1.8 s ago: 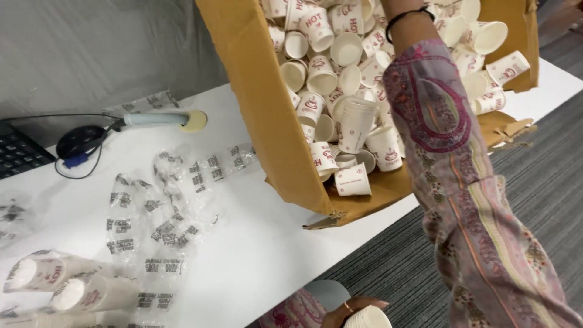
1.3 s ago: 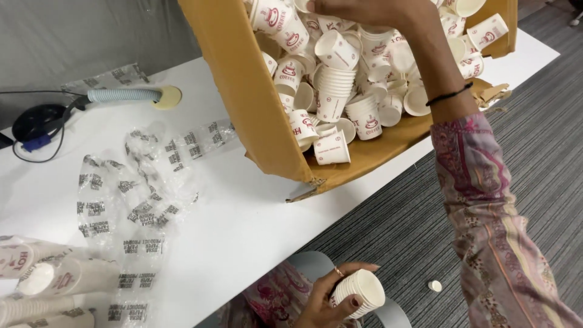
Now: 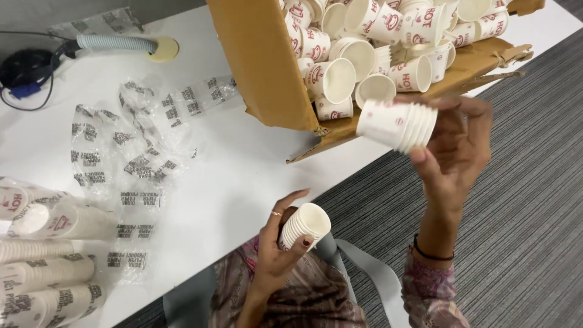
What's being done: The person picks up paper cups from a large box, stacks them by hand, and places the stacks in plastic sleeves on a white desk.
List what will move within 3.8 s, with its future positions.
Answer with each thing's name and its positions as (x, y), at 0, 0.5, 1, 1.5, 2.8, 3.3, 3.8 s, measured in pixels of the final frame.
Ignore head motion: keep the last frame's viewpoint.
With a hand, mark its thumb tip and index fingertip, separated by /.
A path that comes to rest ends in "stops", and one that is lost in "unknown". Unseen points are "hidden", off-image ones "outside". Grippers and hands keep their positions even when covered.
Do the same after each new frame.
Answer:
tall stack of paper cups: (305, 228) (306, 249) (297, 247) (304, 256) (289, 255) (271, 254) (271, 251)
white paper cup with red print: (375, 91) (375, 91) (368, 85) (317, 245) hidden hidden hidden
white paper cup with red print: (332, 79) (332, 79) (332, 79) (332, 79) (332, 79) (293, 203) hidden
left hand: (310, 235)/(305, 193) (317, 264)/(296, 204) (302, 262)/(296, 219) (315, 273)/(297, 209) (286, 261)/(286, 215) (273, 262)/(259, 208) (267, 256)/(267, 207)
right hand: (417, 142)/(436, 104) (319, 261)/(312, 222) (385, 100)/(380, 83) (329, 238)/(323, 239) (323, 172)/(323, 166) (314, 212)/(311, 209) (345, 102)/(359, 97)

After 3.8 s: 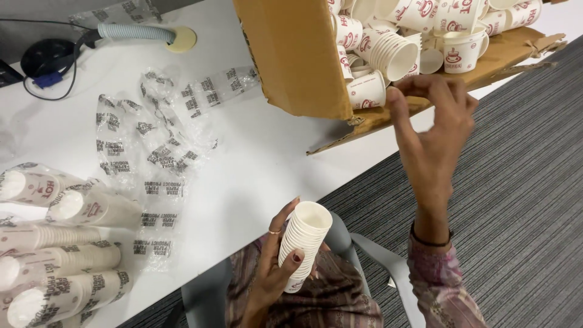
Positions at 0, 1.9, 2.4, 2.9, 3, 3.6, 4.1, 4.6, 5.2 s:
tall stack of paper cups: (302, 244) hidden hidden (323, 239) (310, 256) (285, 236) stops
white paper cup with red print: (463, 50) (465, 32) (413, 106) hidden hidden hidden hidden hidden hidden
right hand: (387, 95)/(402, 90) (478, 17)/outside (445, 122)/(446, 116) (373, 227)/(385, 206) (350, 250)/(356, 210) (288, 266)/(294, 220) (291, 281)/(297, 227) (295, 285)/(293, 233) (296, 284)/(297, 235)

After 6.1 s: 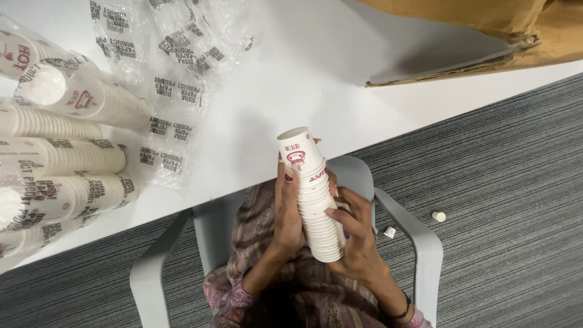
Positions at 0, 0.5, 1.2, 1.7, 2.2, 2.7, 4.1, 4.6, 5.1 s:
tall stack of paper cups: (312, 194) (310, 194) (310, 194) (307, 190) (308, 189) (305, 188) (297, 186) (286, 180) (301, 197)
left hand: (290, 170)/(313, 147) (285, 170)/(311, 141) (285, 170)/(309, 142) (277, 167)/(303, 142) (280, 167)/(303, 147) (271, 164)/(300, 137) (263, 162)/(292, 133) (250, 156)/(283, 131) (270, 163)/(307, 155)
right hand: (307, 241)/(334, 209) (306, 238)/(331, 210) (308, 236)/(335, 216) (310, 231)/(332, 215) (314, 226)/(335, 212) (313, 228)/(338, 218) (331, 220)/(348, 225) (333, 237)/(332, 234) outside

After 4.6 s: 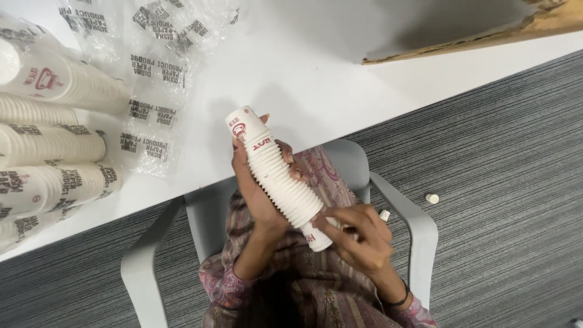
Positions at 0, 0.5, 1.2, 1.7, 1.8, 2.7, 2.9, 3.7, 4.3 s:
tall stack of paper cups: (273, 170) (306, 191) (259, 241) (272, 240) (276, 235) (454, 221) (421, 213) (286, 156) (315, 129)
clear printed plastic sleeve: (153, 109) (153, 109) (153, 109) (149, 108) (156, 102) (205, 123) (221, 112) (232, 157) (294, 132)
left hand: (233, 146)/(268, 119) (256, 153)/(294, 143) (290, 167)/(294, 161) (143, 188)/(144, 157) (156, 176)/(155, 157) (250, 179)/(252, 177) (246, 185)/(248, 181) (301, 223)/(310, 216) (311, 226)/(313, 222)
right hand: (324, 227)/(323, 223) outside (301, 223)/(304, 171) (337, 201)/(324, 159) (333, 200)/(326, 160) (355, 264)/(319, 187) (341, 259)/(316, 177) (291, 173)/(336, 146) (300, 146)/(313, 131)

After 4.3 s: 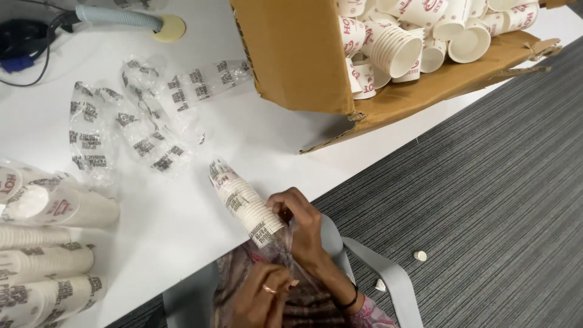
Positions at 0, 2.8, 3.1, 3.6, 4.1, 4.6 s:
tall stack of paper cups: (248, 208) outside stops
clear printed plastic sleeve: (248, 208) outside stops
crumpled clear plastic sleeve: hidden outside (77, 65) (136, 65) stops
short stack of paper cups: (392, 48) (392, 48) (392, 48) (392, 48) (359, 68) (353, 106)
left hand: (286, 282)/(287, 278) (6, 158)/(11, 144) (33, 85)/(73, 81) outside/(102, 322) (160, 321)/(165, 296) (207, 302)/(207, 274)

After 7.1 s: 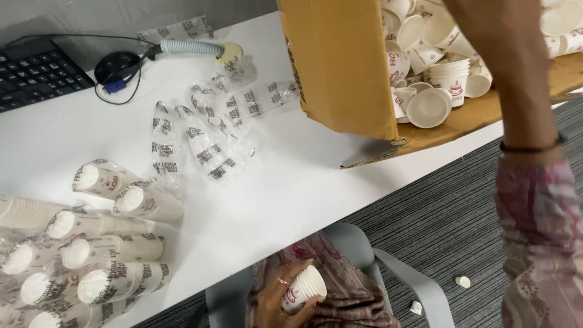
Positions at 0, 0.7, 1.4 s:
short stack of paper cups: (303, 287) (313, 281) (294, 285)
left hand: (320, 295)/(308, 261) (308, 285)/(287, 237) (283, 281)/(298, 262)

